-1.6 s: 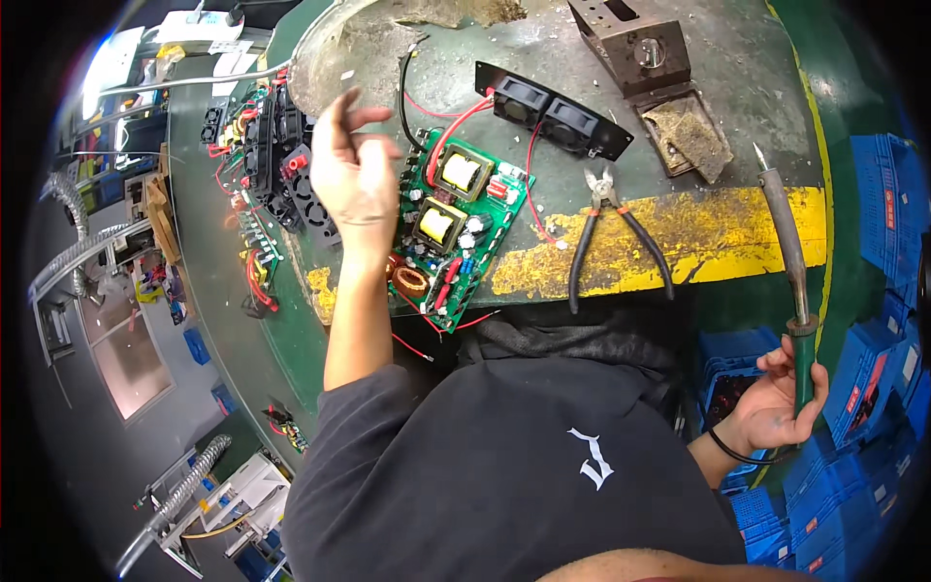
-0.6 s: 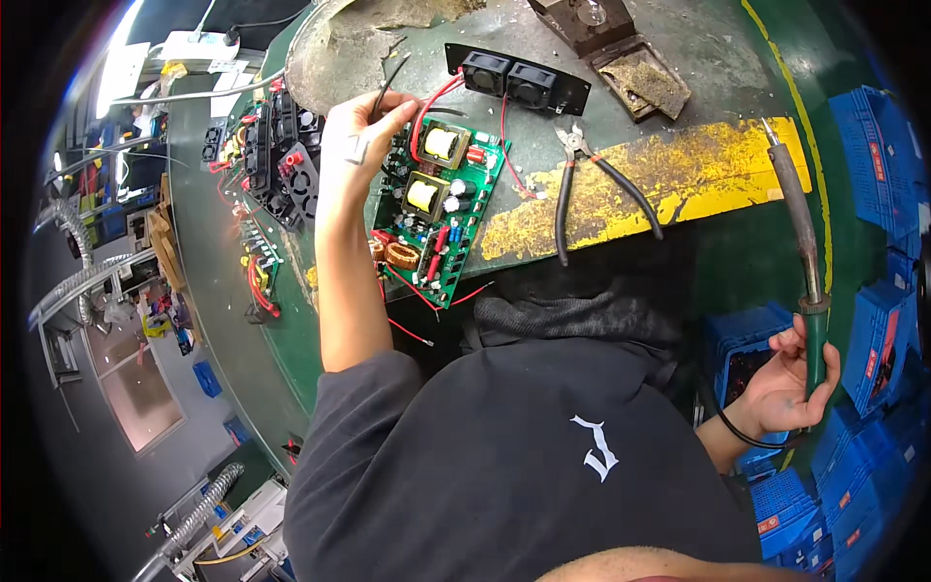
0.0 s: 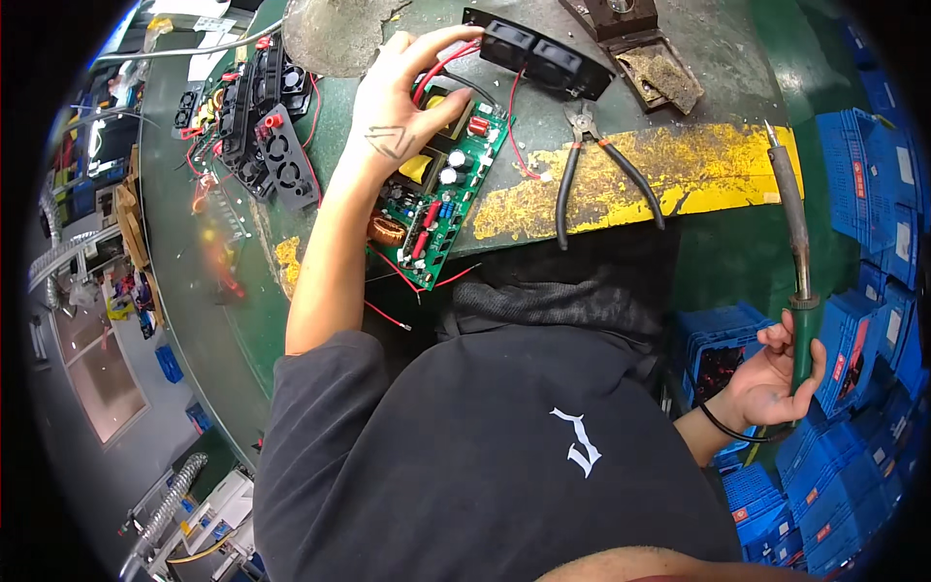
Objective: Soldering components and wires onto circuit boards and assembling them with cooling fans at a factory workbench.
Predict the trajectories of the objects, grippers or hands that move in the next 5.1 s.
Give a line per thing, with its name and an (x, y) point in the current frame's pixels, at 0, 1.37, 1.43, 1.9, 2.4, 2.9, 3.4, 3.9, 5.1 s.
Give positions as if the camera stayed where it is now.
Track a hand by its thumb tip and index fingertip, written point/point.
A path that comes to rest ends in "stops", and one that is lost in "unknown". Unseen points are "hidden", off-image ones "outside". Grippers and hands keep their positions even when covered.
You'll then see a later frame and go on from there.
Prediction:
soldering iron with green handle: (800, 259) (796, 228) (794, 224) (808, 210) (805, 203) (764, 194) (728, 174) (738, 183) (669, 158)
black panel with two cooling fans: (537, 55) (505, 31) stops
silver solder wire: hidden hidden hidden hidden hidden (127, 218) (245, 153) (261, 25) (353, 95)
left hand: (464, 100)/(466, 32) (374, 40)/(398, 48) (378, 46)/(398, 51) (401, 121)/(409, 80) (205, 199)/(214, 183) (139, 256)/(138, 238) (364, 235)/(362, 182) (379, 63)/(385, 5) (514, 94)/(517, 77)
right hand: (813, 396)/(816, 339) (816, 365)/(814, 309) (817, 365)/(816, 307) (832, 351)/(829, 292) (831, 343)/(827, 282) (806, 331)/(797, 263) (793, 314)/(774, 240) (798, 319)/(783, 251) (766, 237)/(728, 199)

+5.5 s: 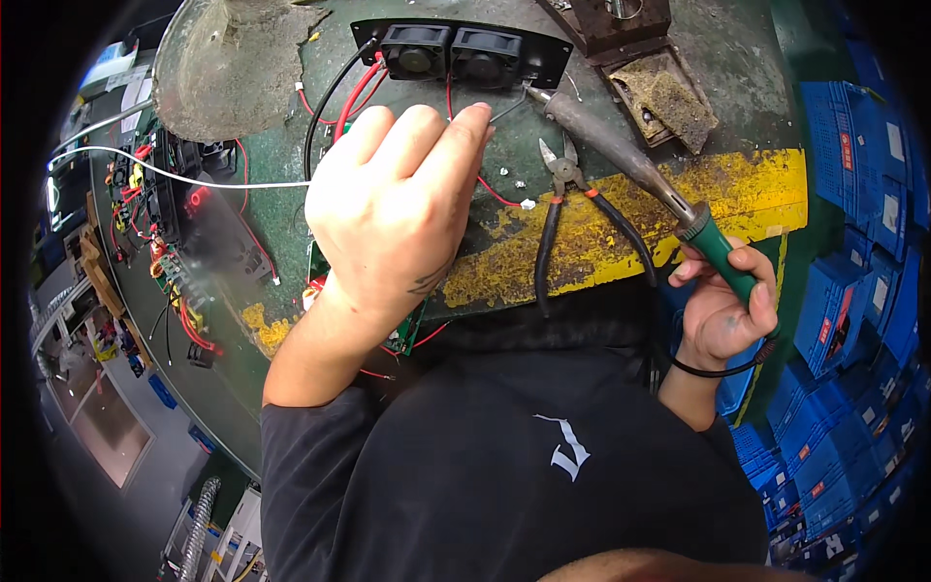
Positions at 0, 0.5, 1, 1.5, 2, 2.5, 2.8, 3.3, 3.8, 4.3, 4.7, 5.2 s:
soldering iron with green handle: (666, 191) (669, 191) (671, 192) (684, 183) (684, 182) (682, 182) (681, 183) (683, 186) (683, 184) (711, 206) (727, 205) (738, 231)
silver solder wire: (271, 185) (273, 178) (269, 184) (273, 177) (278, 173) (280, 173) (279, 173) (281, 171) (283, 178) (231, 249) (166, 275) (191, 265)
left hand: (471, 138)/(476, 116) (473, 136)/(478, 114) (465, 132)/(470, 105) (463, 131)/(484, 92) (459, 141)/(494, 95) (463, 143)/(496, 99) (464, 144)/(497, 101) (466, 143)/(494, 103) (467, 146)/(488, 104) (398, 273)/(400, 247) (270, 280)/(265, 262) (359, 140)/(374, 111)

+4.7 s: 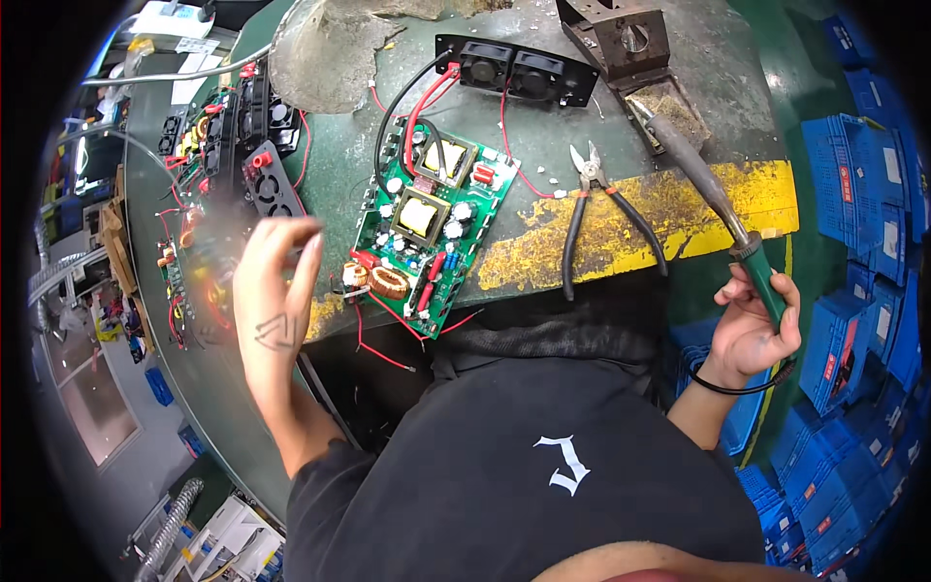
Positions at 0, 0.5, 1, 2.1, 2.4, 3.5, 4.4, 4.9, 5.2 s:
soldering iron with green handle: (724, 211) (736, 234) (743, 230) (753, 230) (761, 247) (648, 260) (634, 265) stops
black panel with two cooling fans: (515, 71) (515, 71) (515, 71) (547, 109) (549, 117) stops
green circuit board with yellow transformers and wires: (428, 227) (428, 227) (428, 227) (441, 227) (452, 232) (440, 227) stops
silver solder wire: (204, 233) (288, 224) stops
left hand: (319, 240)/(317, 224) (427, 127)/(443, 106) (462, 99)/(450, 80) (524, 142)/(520, 133) (555, 145)/(550, 134) (557, 155)/(552, 148) (563, 150)/(578, 87) (559, 140)/(593, 95) (536, 148)/(566, 96)
right hand: (796, 315)/(776, 271) (796, 345)/(781, 298) (799, 337)/(783, 290) (807, 339)/(793, 291) (809, 360)/(800, 314) (724, 370)/(698, 325) (691, 377)/(673, 336) stops

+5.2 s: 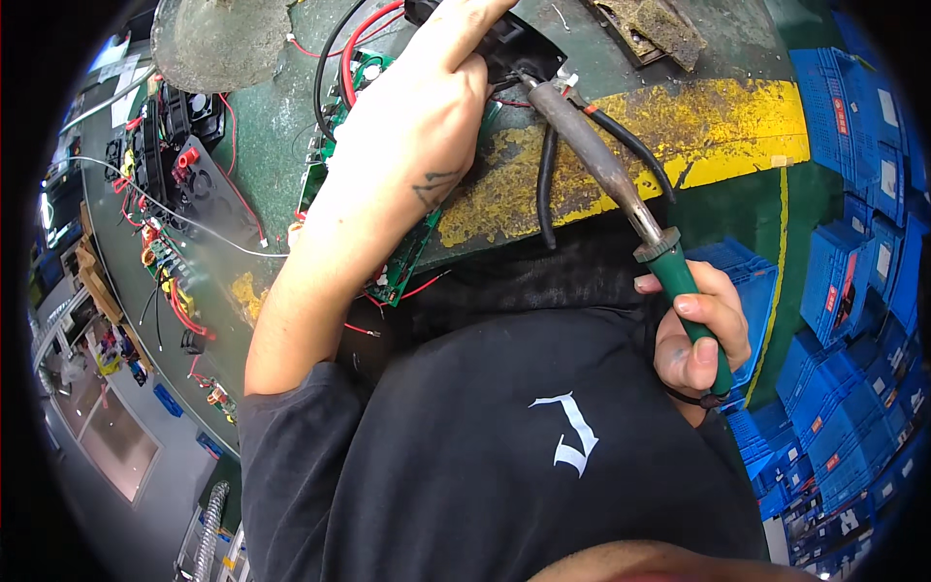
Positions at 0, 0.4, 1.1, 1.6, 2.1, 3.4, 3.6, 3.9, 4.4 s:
soldering iron with green handle: (630, 202) (619, 203) (620, 203) (621, 198) (674, 218) (773, 207) stops
left hand: (484, 69)/(515, 4) (470, 77)/(491, 25) (474, 79)/(480, 46) (476, 77)/(488, 51) (481, 83)/(478, 67) (469, 84)/(452, 90) (476, 85)/(449, 84) (371, 16)/(354, 12) (468, 91)/(457, 75)
right hand: (703, 342)/(680, 290) (683, 341)/(665, 295) (687, 339)/(667, 295) (698, 334)/(676, 287) (740, 369)/(721, 318) (806, 335)/(804, 287) stops

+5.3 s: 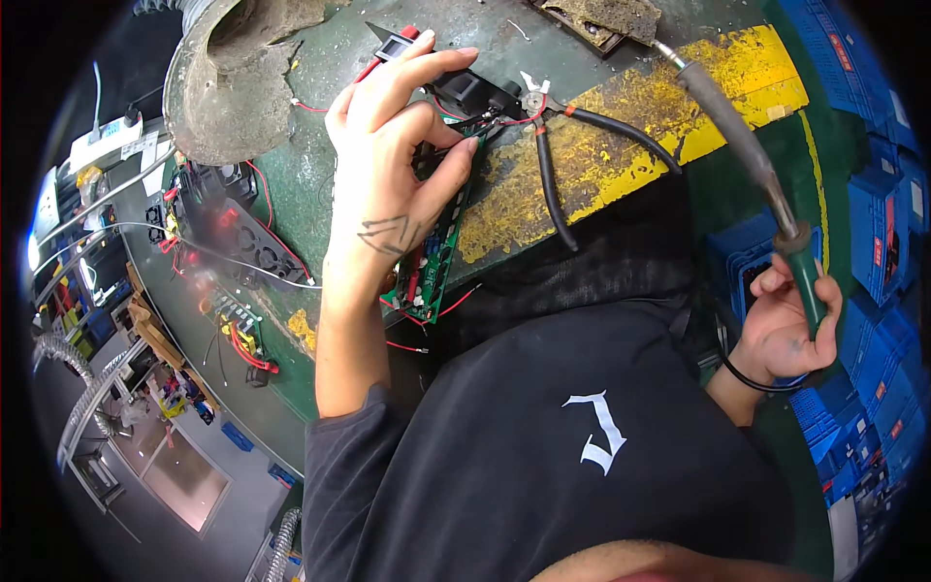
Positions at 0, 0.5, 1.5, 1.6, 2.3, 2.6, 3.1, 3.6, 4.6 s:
soldering iron with green handle: (775, 198) (660, 230) (618, 219) (618, 219) (624, 216) (628, 220) (619, 218) (632, 209) (650, 255)
left hand: (463, 147)/(441, 152) (464, 140)/(443, 146) (463, 141)/(440, 148) (463, 141)/(440, 149) (466, 142)/(447, 143) (466, 139)/(445, 142) (474, 135)/(461, 131) (479, 131)/(471, 124) (477, 130)/(468, 127)
right hand: (835, 334)/(821, 280) (762, 358)/(724, 311) (705, 346)/(679, 306) (704, 347)/(678, 305) (709, 350)/(681, 298) (713, 354)/(687, 302) (704, 349)/(678, 305) (741, 329)/(707, 294) (721, 408)/(702, 355)

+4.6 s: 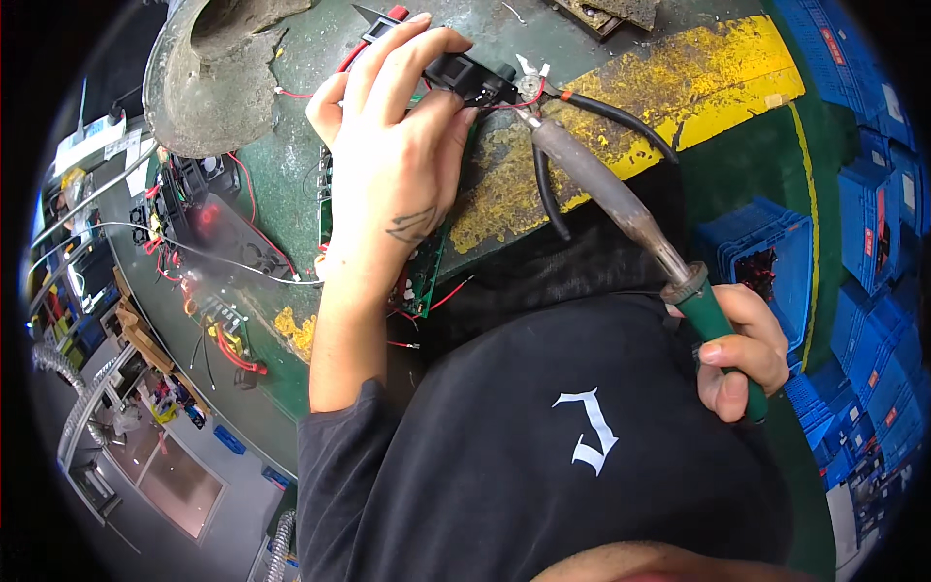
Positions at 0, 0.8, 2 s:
soldering iron with green handle: (652, 240) (752, 119) (782, 145)
right hand: (729, 396)/(708, 343) (830, 260)/(802, 197) (846, 280)/(825, 221)

